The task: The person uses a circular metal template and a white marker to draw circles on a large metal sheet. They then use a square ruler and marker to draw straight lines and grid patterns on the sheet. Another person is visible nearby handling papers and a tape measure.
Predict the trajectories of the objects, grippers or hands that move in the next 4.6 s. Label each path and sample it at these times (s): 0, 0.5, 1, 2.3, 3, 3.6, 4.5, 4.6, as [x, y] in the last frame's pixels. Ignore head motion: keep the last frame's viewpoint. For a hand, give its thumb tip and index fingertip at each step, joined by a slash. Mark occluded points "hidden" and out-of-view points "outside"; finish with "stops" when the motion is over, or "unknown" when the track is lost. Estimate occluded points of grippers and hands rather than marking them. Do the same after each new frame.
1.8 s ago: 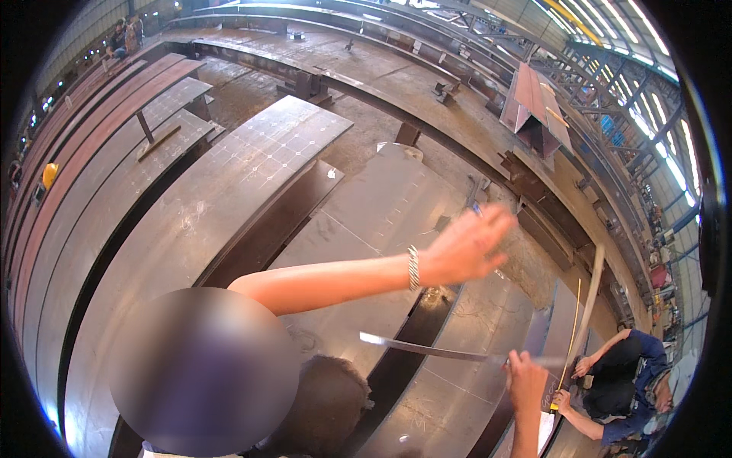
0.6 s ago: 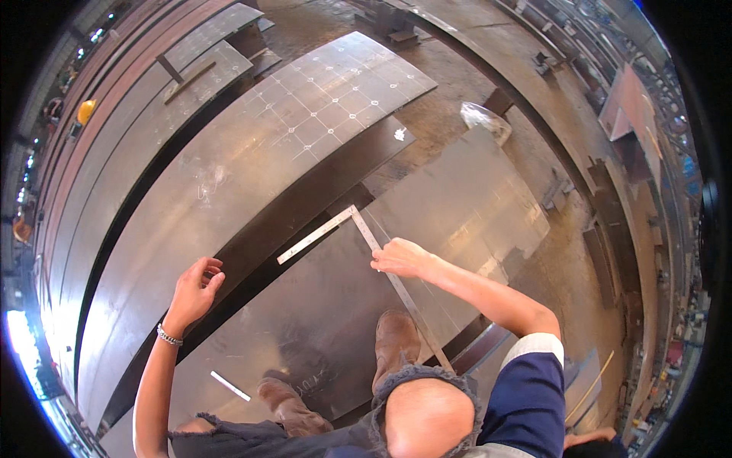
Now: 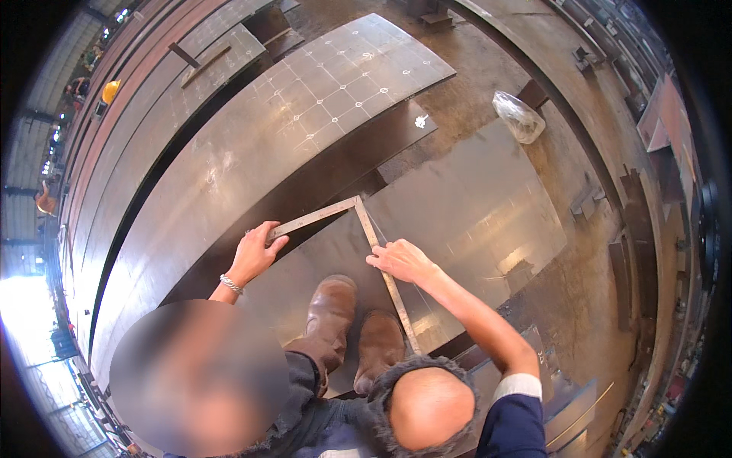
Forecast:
metal L-shaped square ruler: [372, 237] [385, 260] [390, 252] [391, 247] [397, 241] [397, 241] [392, 247] [392, 245]
white chalk marker: hidden [487, 340] [463, 342] [473, 338] [478, 329] [476, 328] [478, 298] [474, 292]
left hand: [286, 242]/[275, 227] [289, 249]/[286, 246] [292, 238]/[291, 240] [314, 230]/[308, 232] [319, 222]/[314, 225] stops
right hand: [382, 262]/[380, 261] [481, 327]/[481, 331] [467, 335]/[461, 345] [471, 329]/[468, 340] [476, 322]/[475, 333] [473, 320]/[473, 330] [480, 299]/[477, 301] [476, 294]/[473, 295]

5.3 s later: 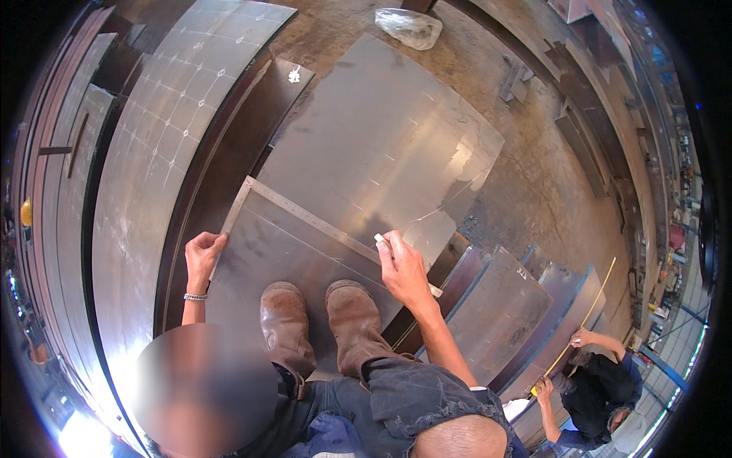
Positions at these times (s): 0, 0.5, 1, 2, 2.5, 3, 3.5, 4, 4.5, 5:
metal L-shaped square ruler: [311, 220] [311, 216] [299, 203] [313, 211] [319, 215] [322, 198] stops
white chalk marker: [381, 240] [356, 231] [276, 190] [333, 223] [458, 272] [451, 257] [449, 253] stops
left hand: [223, 237]/[221, 242] [226, 237]/[223, 241] [232, 235]/[228, 240] [232, 234]/[228, 239] [228, 235]/[225, 238] [226, 221]/[225, 219] [229, 227]/[228, 226] [230, 223]/[229, 222] stops
right hand: [383, 244]/[386, 241] [365, 242]/[363, 235] [289, 196]/[293, 194] [351, 235]/[349, 234] [465, 284]/[465, 275] [452, 267]/[459, 253] [449, 263]/[456, 249] [450, 257]/[457, 244] stops

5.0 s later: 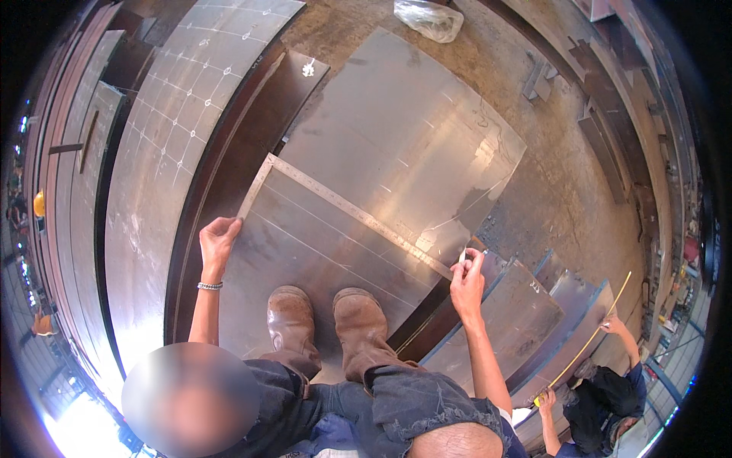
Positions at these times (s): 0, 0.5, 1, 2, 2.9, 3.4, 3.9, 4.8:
metal L-shaped square ruler: [333, 199] [333, 198] [326, 188] [323, 186] [335, 195] [347, 178] [343, 183] [354, 178]
white chalk marker: [462, 256] [455, 206] [329, 177] [319, 181] [465, 264] [473, 244] [498, 232] [500, 246]
left hand: [239, 222]/[239, 222] [240, 221]/[240, 221] [243, 221]/[241, 220] [243, 221]/[242, 222] [241, 216]/[240, 217] [251, 195]/[248, 187] [249, 197]/[246, 193] [255, 191]/[253, 191]
right hand: [461, 264]/[469, 250] [459, 222]/[460, 206] [346, 191]/[339, 166] [346, 204]/[331, 181] [454, 270]/[464, 260] [474, 244]/[476, 242] [500, 245]/[501, 238] [494, 239]/[493, 241]

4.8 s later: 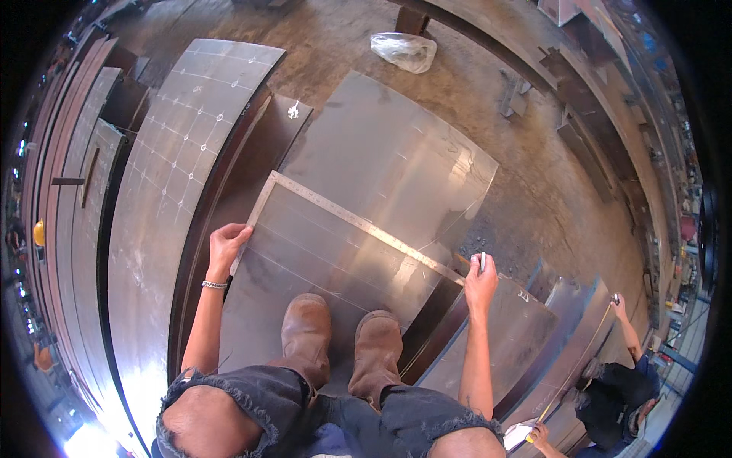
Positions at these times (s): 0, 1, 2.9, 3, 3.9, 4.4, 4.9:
metal L-shaped square ruler: [339, 212] [332, 212] [322, 203] [324, 204] [335, 210] [343, 189] [342, 191]
white chalk marker: [483, 261] [468, 256] [328, 200] [340, 207] [459, 267] [470, 253] [471, 253]
left hand: [250, 229]/[248, 229] [245, 232]/[244, 234] [253, 231]/[249, 234] [254, 230]/[249, 234] [248, 226]/[245, 230] [258, 207]/[255, 210] [255, 210]/[254, 214]
right hand: [476, 255]/[476, 258] [456, 250]/[461, 255] [338, 203]/[340, 200] [350, 209]/[352, 207] [462, 263]/[458, 261] [465, 251]/[467, 250] [462, 251]/[465, 249]

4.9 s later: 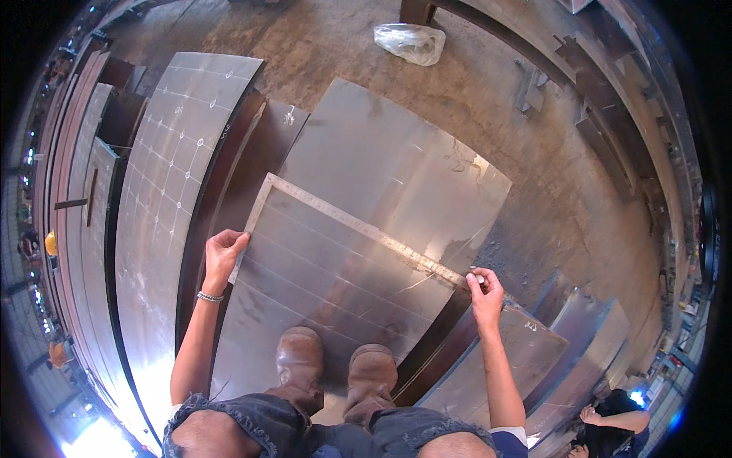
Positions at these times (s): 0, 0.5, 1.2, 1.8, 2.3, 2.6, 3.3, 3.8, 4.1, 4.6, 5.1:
metal L-shaped square ruler: [336, 214] [336, 214] [336, 212] [337, 213] [335, 209] [320, 203] [339, 207] [346, 209] [346, 209] [364, 102] [385, 150]
white chalk marker: [479, 278] [479, 279] [478, 278] [480, 278] [349, 194] [285, 180] [365, 219] [491, 274] [472, 260] [578, 221] [538, 226]
left hand: [247, 236]/[247, 239] [247, 235]/[245, 239] [247, 235]/[246, 238] [247, 234]/[246, 238] [249, 234]/[248, 238] [250, 235]/[250, 238] [252, 232]/[250, 236] [249, 230]/[248, 232] [250, 225]/[248, 225] [235, 136]/[239, 138] [269, 172]/[267, 168]
right hand: [469, 276]/[472, 273] [471, 276]/[472, 274] [471, 275]/[472, 273] [474, 275]/[475, 272] [369, 205]/[369, 198] [299, 184]/[302, 182] [387, 231]/[385, 229] [497, 283]/[497, 278] [480, 268]/[487, 265] [575, 242]/[582, 242] [540, 236]/[548, 235]

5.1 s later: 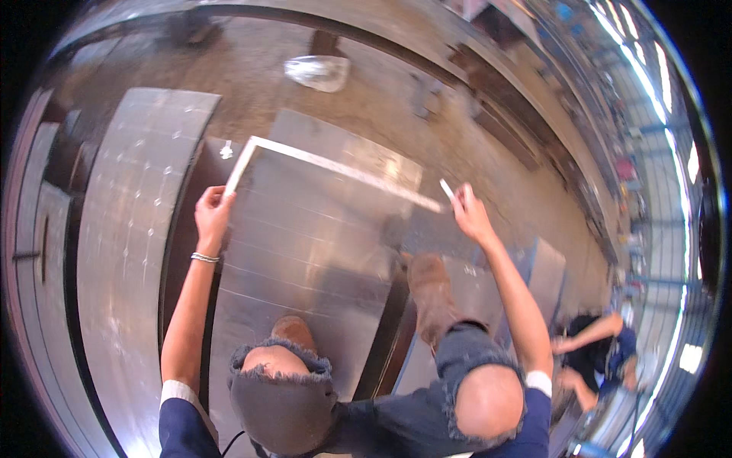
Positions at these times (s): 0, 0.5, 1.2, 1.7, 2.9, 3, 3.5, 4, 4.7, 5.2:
metal L-shaped square ruler: [320, 161] [300, 182] [300, 182] [301, 181] [283, 175] [282, 174] [298, 182] [304, 182] [306, 159] [308, 159]
white chalk marker: [447, 190] [414, 213] [412, 206] [410, 207] [259, 154] [259, 154] [381, 199] [414, 207] [417, 190] [421, 191]
left hand: [229, 193]/[225, 190] [226, 217]/[219, 212] [225, 215]/[219, 215] [225, 214]/[220, 216] [231, 213]/[226, 215] [231, 212]/[226, 214] [228, 213]/[222, 215] [224, 214]/[219, 215] [230, 190]/[224, 192] [228, 189]/[222, 192]
right hand: [451, 196]/[457, 194] [419, 218]/[421, 217] [420, 211]/[420, 212] [418, 211]/[419, 211] [268, 156]/[265, 151] [267, 156]/[264, 152] [397, 202]/[393, 196] [421, 211]/[418, 212] [410, 196]/[414, 196] [410, 195]/[413, 195]

